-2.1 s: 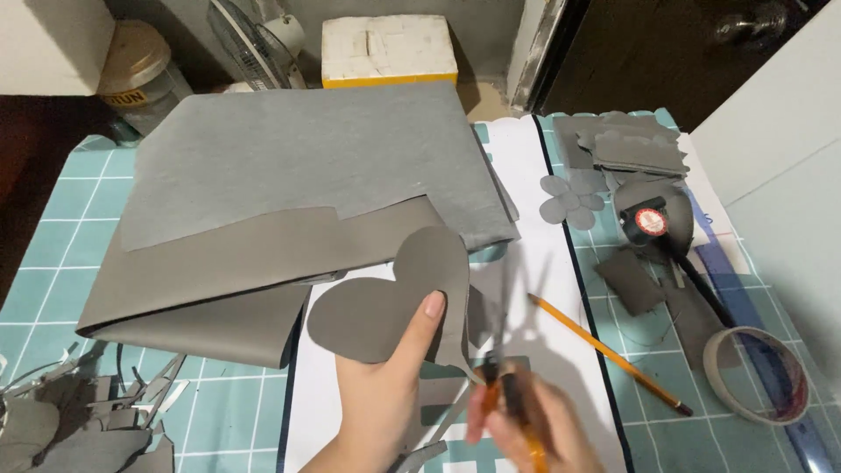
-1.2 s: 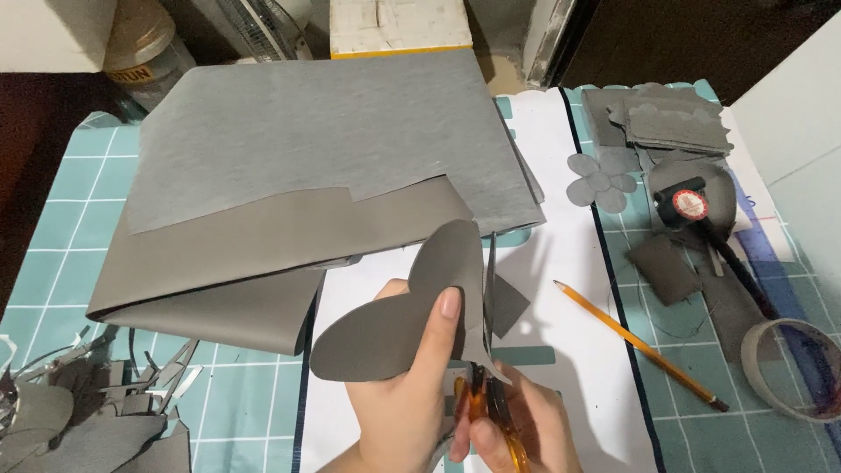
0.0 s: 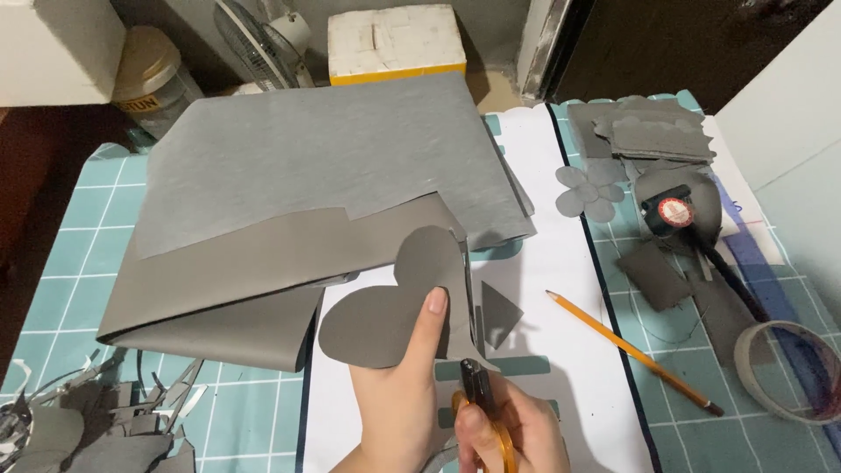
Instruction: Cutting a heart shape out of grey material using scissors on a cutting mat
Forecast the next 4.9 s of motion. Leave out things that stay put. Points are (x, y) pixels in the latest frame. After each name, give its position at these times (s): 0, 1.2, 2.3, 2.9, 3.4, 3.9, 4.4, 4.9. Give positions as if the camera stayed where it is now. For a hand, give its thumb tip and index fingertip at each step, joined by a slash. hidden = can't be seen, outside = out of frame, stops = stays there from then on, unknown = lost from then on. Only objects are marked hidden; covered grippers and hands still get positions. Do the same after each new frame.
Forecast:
orange-handled scissors: (470, 349) (489, 347) (505, 339) (507, 341) (525, 351) (557, 354) (613, 266) (664, 294)
grey heart-shaped cutout: (407, 309) (411, 300) (435, 315) (433, 312) (435, 312) (440, 313) (472, 337) (464, 335)
left hand: (434, 294)/(433, 298) (436, 293)/(429, 280) (466, 314)/(468, 346) (458, 309)/(457, 316) (461, 314)/(450, 306) (465, 316)/(451, 314) (497, 348)/(475, 347) (490, 345)/(471, 344)
right hand: (465, 394)/(457, 410) (482, 382)/(473, 401) (503, 390)/(492, 400) (498, 388)/(502, 406) (525, 394)/(518, 411) (558, 408)/(573, 431) (544, 343)/(561, 324) (547, 318)/(563, 318)

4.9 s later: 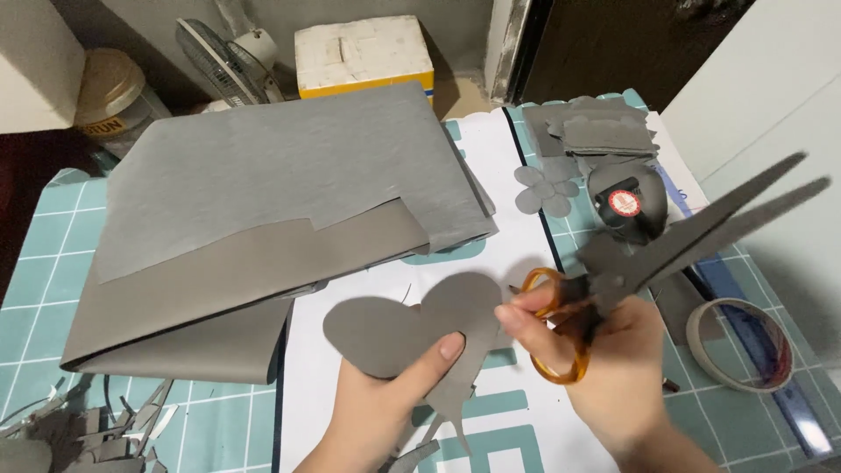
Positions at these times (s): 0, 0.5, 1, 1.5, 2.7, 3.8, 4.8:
orange-handled scissors: (610, 280) (531, 240) (535, 353) (509, 270) (554, 230) (570, 251) (464, 302)
grey heart-shaped cutout: (430, 334) (424, 321) (400, 310) (402, 303) (429, 301) (431, 313) (404, 368)
left hand: (454, 341)/(438, 342) (451, 327)/(445, 322) (421, 300)/(401, 339) (421, 300)/(418, 315) (440, 312)/(437, 301) (449, 316)/(443, 297) (403, 311)/(384, 343)
right hand: (506, 311)/(521, 310) (508, 278)/(453, 272) (456, 344)/(484, 347) (440, 334)/(470, 332) (479, 295)/(494, 276) (477, 297)/(511, 303) (462, 377)/(479, 373)

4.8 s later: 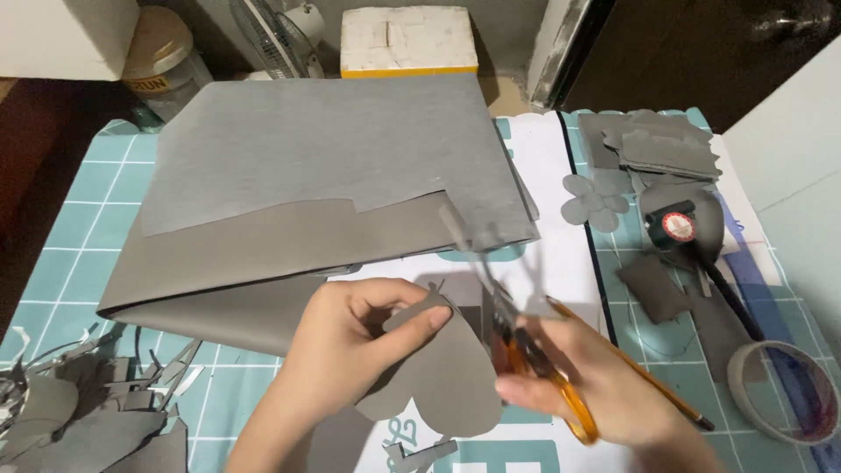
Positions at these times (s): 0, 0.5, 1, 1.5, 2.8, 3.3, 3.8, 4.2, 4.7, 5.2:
orange-handled scissors: (503, 309) (489, 350) (505, 320) (541, 285) (492, 342) (489, 340) (482, 339) (482, 340) (528, 326) (518, 348)
grey heart-shaped cutout: (440, 368) (426, 369) (432, 372) (469, 376) (429, 351) (426, 352) (421, 356) (420, 357) (422, 361) (437, 394)
left hand: (446, 309)/(423, 340) (427, 305)/(390, 339) (434, 307)/(393, 343) (474, 329)/(451, 348) (417, 290)/(418, 295) (415, 291)/(410, 292) (411, 293)/(406, 291) (409, 294)/(403, 292) (428, 306)/(421, 321) (456, 345)/(454, 356)
right hand: (494, 385)/(510, 383) (488, 406)/(508, 415) (496, 381)/(489, 374) (493, 343)/(506, 347) (482, 378)/(508, 412) (488, 381)/(521, 412) (482, 380)/(513, 415) (478, 383)/(516, 413) (525, 388)/(576, 374) (530, 408)/(586, 384)

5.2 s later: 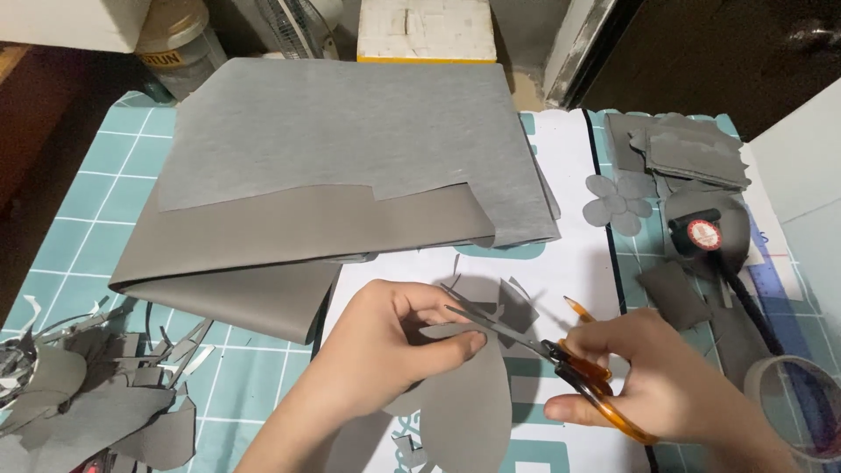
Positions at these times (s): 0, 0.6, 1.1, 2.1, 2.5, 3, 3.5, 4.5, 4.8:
orange-handled scissors: (536, 347) (612, 275) (590, 273) (552, 327) (580, 287) (519, 327) stops
grey heart-shaped cutout: (460, 388) (497, 302) (513, 308) (497, 343) (432, 275) (449, 297) (454, 303) (458, 305) (452, 301)
left hand: (481, 339)/(479, 350) (525, 341)/(519, 357) (537, 368)/(537, 328) (511, 355)/(521, 351) (444, 269)/(393, 333) (465, 290)/(438, 354) (471, 299)/(451, 351) (479, 301)/(469, 359) (468, 298)/(459, 333)
right hand: (546, 408)/(605, 387) (575, 346)/(574, 371) (542, 342)/(549, 339) (543, 385)/(561, 382) (571, 311)/(519, 340) (492, 390)/(483, 394) (491, 375)/(480, 390) (489, 364)/(479, 400) (491, 367)/(478, 389)

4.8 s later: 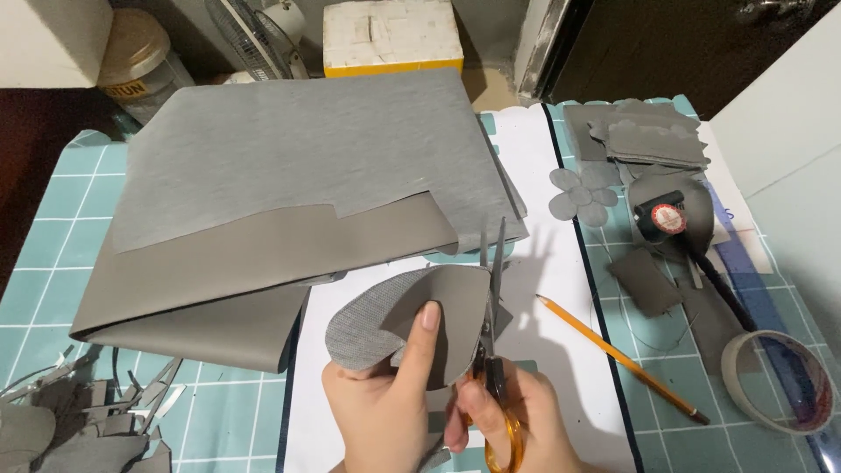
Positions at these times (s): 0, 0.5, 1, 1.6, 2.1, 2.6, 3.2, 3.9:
orange-handled scissors: (489, 332) (478, 331) (477, 331) (462, 344) (500, 303) (529, 276) (571, 263) (595, 250)
grey heart-shaped cutout: (415, 318) (390, 300) (389, 301) (345, 287) (363, 295) (418, 324) (456, 304) (470, 336)
left hand: (431, 313)/(425, 350) (407, 293)/(393, 337) (406, 293)/(388, 337) (362, 283)/(334, 323) (383, 294)/(304, 340) (434, 330)/(368, 349) (452, 359)/(446, 307) (446, 386)/(469, 342)
right hand: (466, 379)/(457, 401) (459, 386)/(459, 404) (457, 387)/(461, 410) (456, 390)/(466, 413) (480, 346)/(487, 397) (486, 340)/(493, 337) (507, 312)/(521, 314) (526, 301)/(528, 296)

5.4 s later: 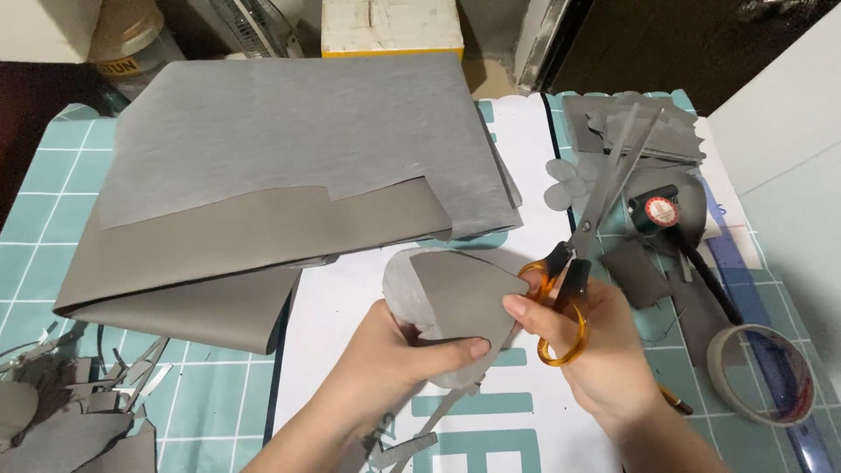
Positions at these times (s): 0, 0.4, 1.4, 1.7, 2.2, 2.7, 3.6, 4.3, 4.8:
orange-handled scissors: (582, 236) (576, 243) (546, 272) (546, 271) (455, 333) (459, 334) (455, 330) stops
grey heart-shaped cutout: (452, 307) (452, 309) (419, 289) (416, 288) (361, 275) stops
left hand: (486, 346)/(492, 294) (491, 342)/(493, 293) (461, 308)/(448, 279) (459, 305)/(446, 277) (413, 282)/(388, 255) (417, 284)/(401, 266) (414, 283)/(394, 263) (411, 279)/(393, 263) (416, 278)/(399, 259)
right hand: (513, 299)/(535, 296) (505, 301)/(537, 318) (482, 337)/(494, 330) (483, 337)/(490, 329) (432, 393)/(450, 399) (437, 389)/(453, 398) (436, 381)/(451, 397) (437, 382)/(453, 392) (439, 372)/(451, 393)

